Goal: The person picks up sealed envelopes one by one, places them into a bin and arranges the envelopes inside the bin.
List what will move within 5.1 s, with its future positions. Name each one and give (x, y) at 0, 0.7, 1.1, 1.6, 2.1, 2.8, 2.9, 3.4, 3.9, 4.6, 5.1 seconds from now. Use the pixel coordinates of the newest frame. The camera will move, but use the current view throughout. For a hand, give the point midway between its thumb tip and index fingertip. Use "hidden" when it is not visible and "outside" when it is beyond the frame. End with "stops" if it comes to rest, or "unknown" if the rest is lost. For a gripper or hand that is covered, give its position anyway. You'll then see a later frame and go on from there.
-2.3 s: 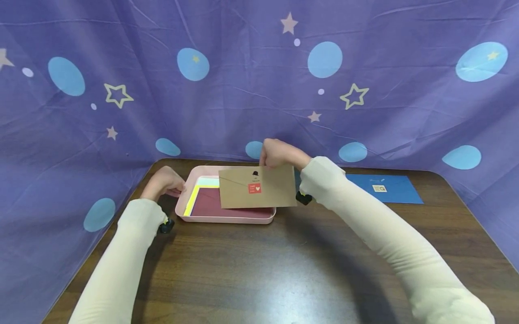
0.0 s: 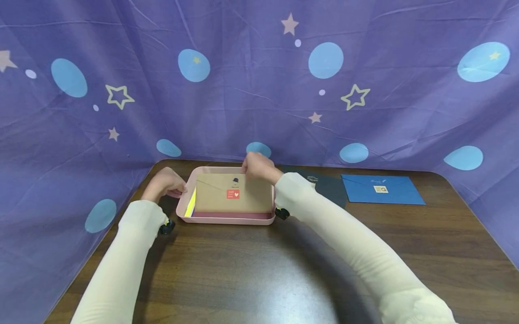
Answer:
right hand: (246, 176) (246, 175) (245, 175) (244, 177) (244, 177) (244, 177) (245, 177) (244, 175) (249, 172) (288, 159) (328, 162)

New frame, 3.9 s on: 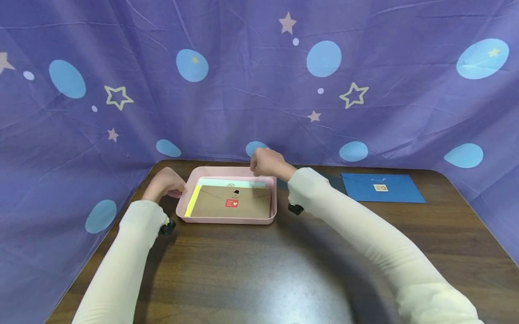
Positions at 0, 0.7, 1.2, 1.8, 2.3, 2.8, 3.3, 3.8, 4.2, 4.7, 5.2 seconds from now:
right hand: (249, 172) (287, 158) (327, 161) (363, 169) (370, 177) (371, 181) (372, 183) (371, 185) (373, 188) stops

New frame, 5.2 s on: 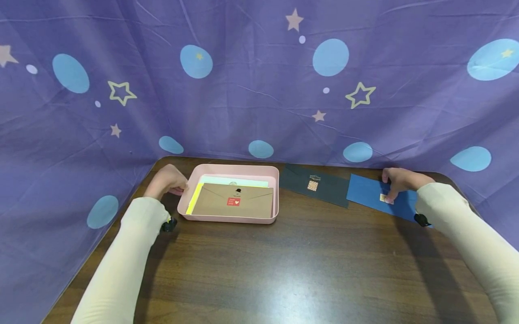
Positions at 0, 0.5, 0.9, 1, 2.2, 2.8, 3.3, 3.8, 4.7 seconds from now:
blue envelope: (388, 198) (389, 200) (391, 202) (391, 203) (385, 193) (378, 189) (366, 182) (359, 179) (317, 161)
right hand: (379, 192) (381, 192) (387, 192) (388, 192) (389, 181) (382, 176) (371, 172) (365, 169) (326, 153)

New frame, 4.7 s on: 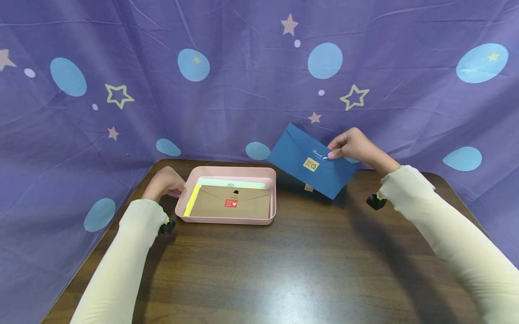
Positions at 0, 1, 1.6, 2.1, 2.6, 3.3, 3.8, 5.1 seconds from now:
blue envelope: (313, 162) (264, 155) (249, 158) (238, 168) (238, 180) (235, 188) (234, 190) (230, 193)
right hand: (322, 154) (274, 148) (259, 152) (248, 160) (244, 169) (240, 174) (237, 176) (234, 178)

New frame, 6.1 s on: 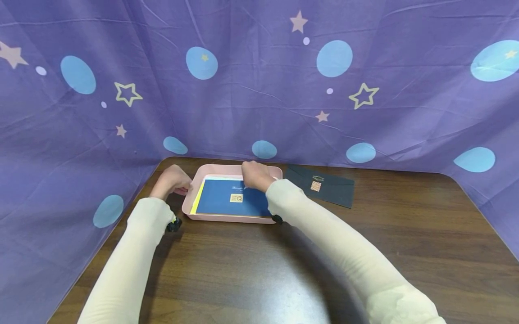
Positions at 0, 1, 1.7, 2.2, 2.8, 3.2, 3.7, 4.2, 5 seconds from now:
right hand: (241, 180) (241, 181) (248, 176) (281, 164) (319, 169) (331, 174) (338, 180) stops

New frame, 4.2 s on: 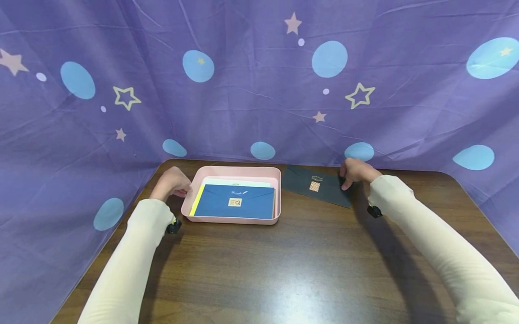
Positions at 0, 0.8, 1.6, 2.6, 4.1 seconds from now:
dark green envelope: (317, 186) (316, 185) (320, 186) (327, 186) (290, 175)
right hand: (337, 183) (337, 183) (343, 184) (348, 178) (321, 160)

